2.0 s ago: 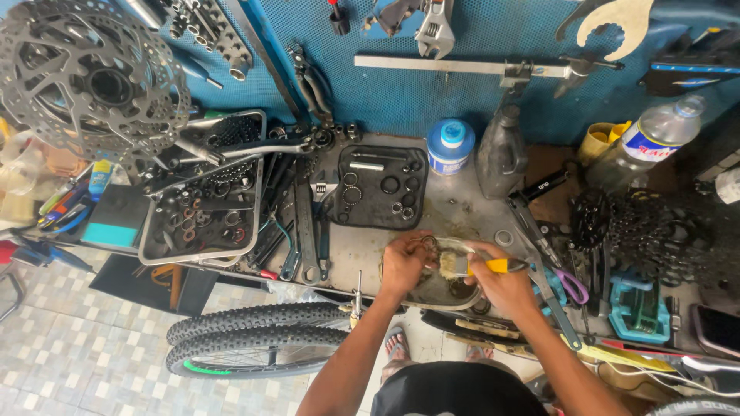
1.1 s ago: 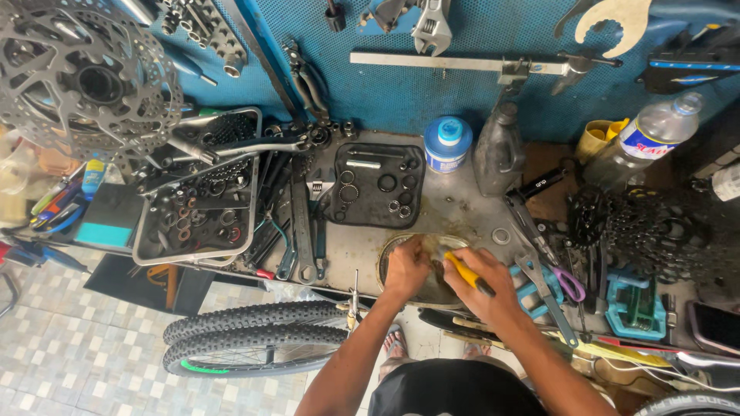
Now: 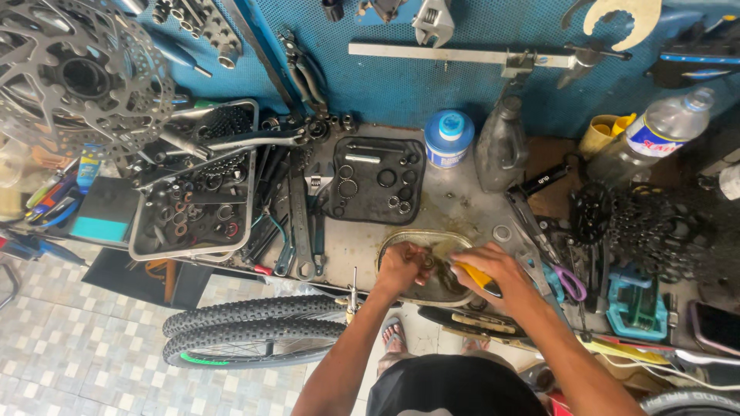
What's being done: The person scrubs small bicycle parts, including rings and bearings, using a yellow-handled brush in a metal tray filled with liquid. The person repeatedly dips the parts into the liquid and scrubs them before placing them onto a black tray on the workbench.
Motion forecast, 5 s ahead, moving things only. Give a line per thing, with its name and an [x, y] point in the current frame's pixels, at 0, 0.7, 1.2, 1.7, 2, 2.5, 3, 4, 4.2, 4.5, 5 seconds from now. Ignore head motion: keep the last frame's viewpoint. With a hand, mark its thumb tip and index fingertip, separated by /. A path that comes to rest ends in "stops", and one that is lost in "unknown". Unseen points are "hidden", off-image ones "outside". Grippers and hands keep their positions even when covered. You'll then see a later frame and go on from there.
small metal bearing ring: [427, 262] [427, 264] [429, 259] [427, 252] hidden hidden hidden hidden hidden hidden [424, 245]
left hand: [421, 256]/[424, 254] [423, 259]/[427, 256] [424, 254]/[431, 248] [424, 255]/[425, 236] [421, 252]/[422, 242] [424, 248]/[425, 236] stops
right hand: [455, 275]/[450, 255] [452, 282]/[448, 263] [465, 264]/[465, 255] [462, 264]/[464, 258] [449, 262]/[452, 248] [446, 257]/[452, 251] [458, 251]/[462, 256] [447, 271]/[446, 252] [451, 264]/[454, 249] [451, 254]/[455, 249] [457, 257]/[461, 256]

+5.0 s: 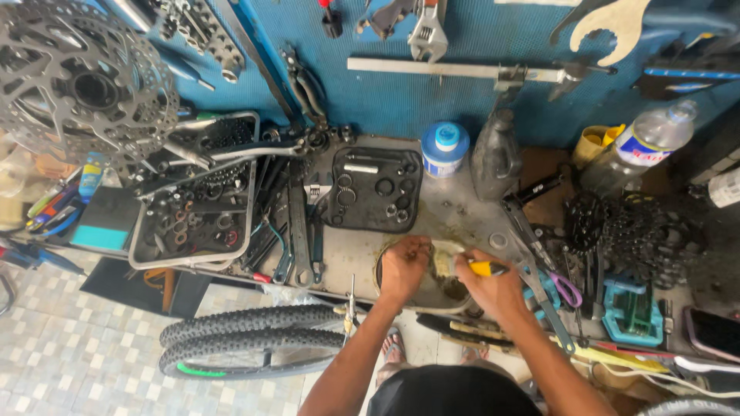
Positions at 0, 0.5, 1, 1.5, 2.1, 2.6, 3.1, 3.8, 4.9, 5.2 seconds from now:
yellow-handled brush: [473, 267] [476, 275] [464, 275] [466, 272] [465, 267] [466, 287] [473, 266] stops
right hand: [457, 261]/[461, 261] [463, 278]/[465, 268] [444, 267]/[443, 249] [451, 265]/[455, 251] [450, 257]/[454, 253] [457, 295]/[463, 277] [456, 259]/[460, 247] [455, 257]/[460, 255] [457, 259]/[461, 248] [460, 258]/[460, 255]

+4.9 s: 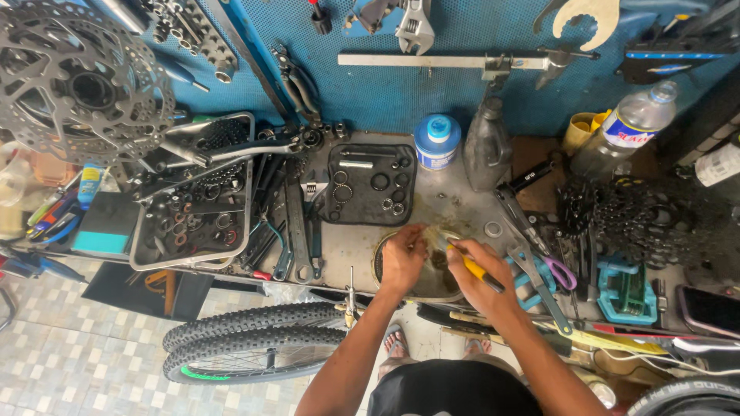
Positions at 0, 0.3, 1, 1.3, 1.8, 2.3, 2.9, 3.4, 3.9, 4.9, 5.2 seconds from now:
yellow-handled brush: [468, 262] [469, 260] [475, 264] [466, 259] [466, 259] [467, 270] [466, 264] [473, 272] [489, 268] [469, 268] [470, 266]
small metal bearing ring: hidden hidden [424, 237] [419, 237] [418, 238] [417, 238] [418, 238] [421, 246] [423, 254] [422, 250] [421, 249]
left hand: [419, 240]/[423, 228] [420, 238]/[423, 226] [417, 243]/[418, 232] [417, 239]/[418, 228] [416, 241]/[417, 226] [416, 241]/[416, 230] [416, 238]/[420, 226] [423, 237]/[427, 228] [420, 263]/[424, 241] [415, 248]/[419, 236] [414, 250]/[414, 241]
right hand: [451, 254]/[455, 244] [454, 254]/[455, 251] [458, 258]/[462, 249] [450, 256]/[452, 241] [449, 250]/[451, 245] [455, 276]/[457, 263] [450, 258]/[453, 252] [458, 268]/[455, 257] [469, 256]/[463, 262] [450, 257]/[450, 263] [453, 262]/[453, 249]

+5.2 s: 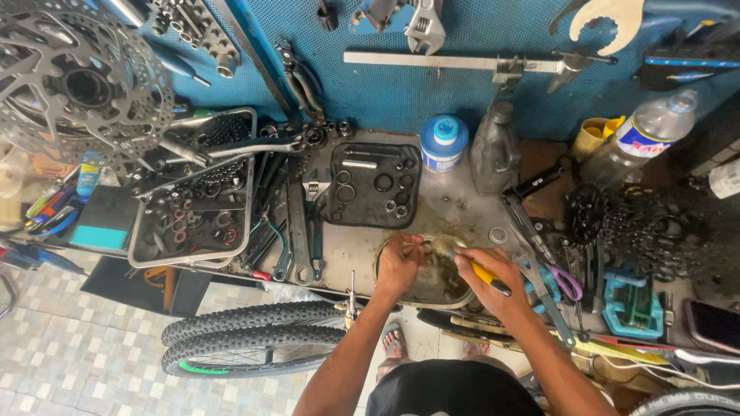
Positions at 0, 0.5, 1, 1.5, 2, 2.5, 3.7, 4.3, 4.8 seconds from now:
yellow-handled brush: [475, 268] [481, 267] [473, 267] [488, 271] [493, 276] [501, 284] [490, 272] [492, 277] [483, 280]
small metal bearing ring: [425, 247] [428, 259] [430, 251] [433, 243] [419, 244] hidden [355, 212] stops
left hand: [419, 248]/[419, 239] [418, 250]/[426, 247] [426, 253]/[431, 235] [426, 244]/[431, 234] [435, 240]/[435, 233] [427, 253]/[426, 248] [423, 300]/[433, 262] [404, 291]/[422, 270] [403, 298]/[428, 295]
right hand: [458, 263]/[459, 249] [463, 266]/[458, 252] [455, 264]/[451, 255] [471, 255]/[468, 260] [481, 264]/[474, 269] [487, 272]/[487, 274] [474, 264]/[471, 262] [476, 267]/[475, 264] [466, 274]/[468, 270]

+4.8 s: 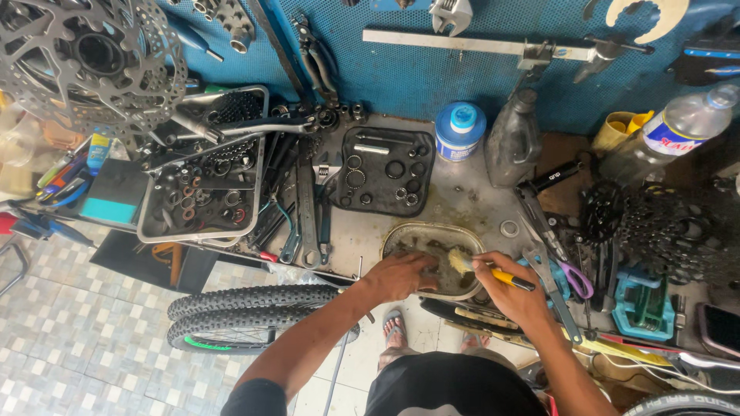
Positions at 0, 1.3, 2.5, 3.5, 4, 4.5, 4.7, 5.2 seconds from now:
yellow-handled brush: [493, 273] [492, 278] [498, 258] [490, 258] [502, 274] [509, 280] [508, 279] [498, 270]
small dark metal ring: hidden [416, 233] [434, 242] [429, 238] [450, 239] [396, 199] [347, 194] [352, 205]
left hand: [409, 288]/[434, 287] [417, 229]/[422, 225] [436, 241]/[440, 235] [432, 246]/[434, 224] [452, 244]/[457, 237] [395, 207]/[398, 207] [346, 198]/[349, 194] [431, 261]/[440, 248]
right hand: [476, 266]/[477, 263] [476, 275]/[476, 271] [479, 240]/[472, 247] [475, 251]/[477, 251] [490, 264]/[490, 259] [494, 271]/[497, 265] [492, 271]/[494, 265] [482, 264]/[483, 256]

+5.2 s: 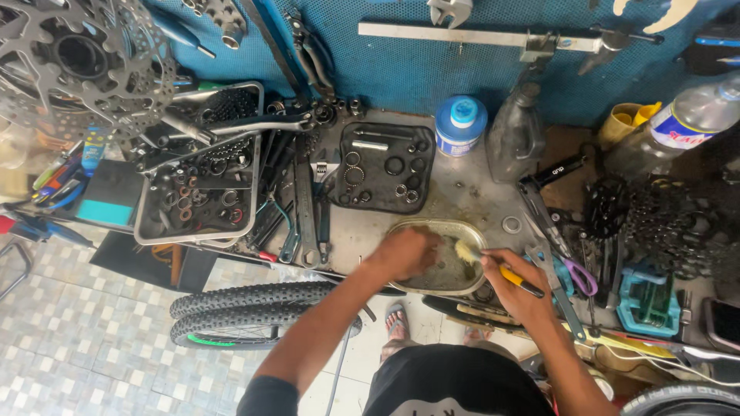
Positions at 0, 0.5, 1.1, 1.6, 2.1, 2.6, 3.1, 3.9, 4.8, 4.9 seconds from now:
yellow-handled brush: [499, 268] [493, 269] [482, 269] [477, 268] [479, 256] [474, 259] [490, 265] [508, 264] [469, 264] [463, 261]
small metal bicycle part: hidden hidden [427, 256] [429, 257] [427, 244] [423, 239] hidden hidden [419, 255] [415, 252]
left hand: [431, 258]/[440, 245] [404, 281]/[425, 266] [424, 279]/[435, 261] [422, 261]/[428, 258] [424, 248]/[430, 232] [422, 236]/[428, 224] [425, 254]/[439, 236] [448, 248]/[449, 228] [411, 249]/[419, 243] [412, 249]/[420, 244]
right hand: [483, 262]/[484, 253] [477, 263]/[478, 254] [468, 267]/[469, 257] [464, 273]/[467, 259] [462, 253]/[458, 248] [458, 250]/[455, 248] [471, 262]/[471, 250] [486, 249]/[484, 249] [453, 267]/[447, 250] [451, 270]/[446, 253]

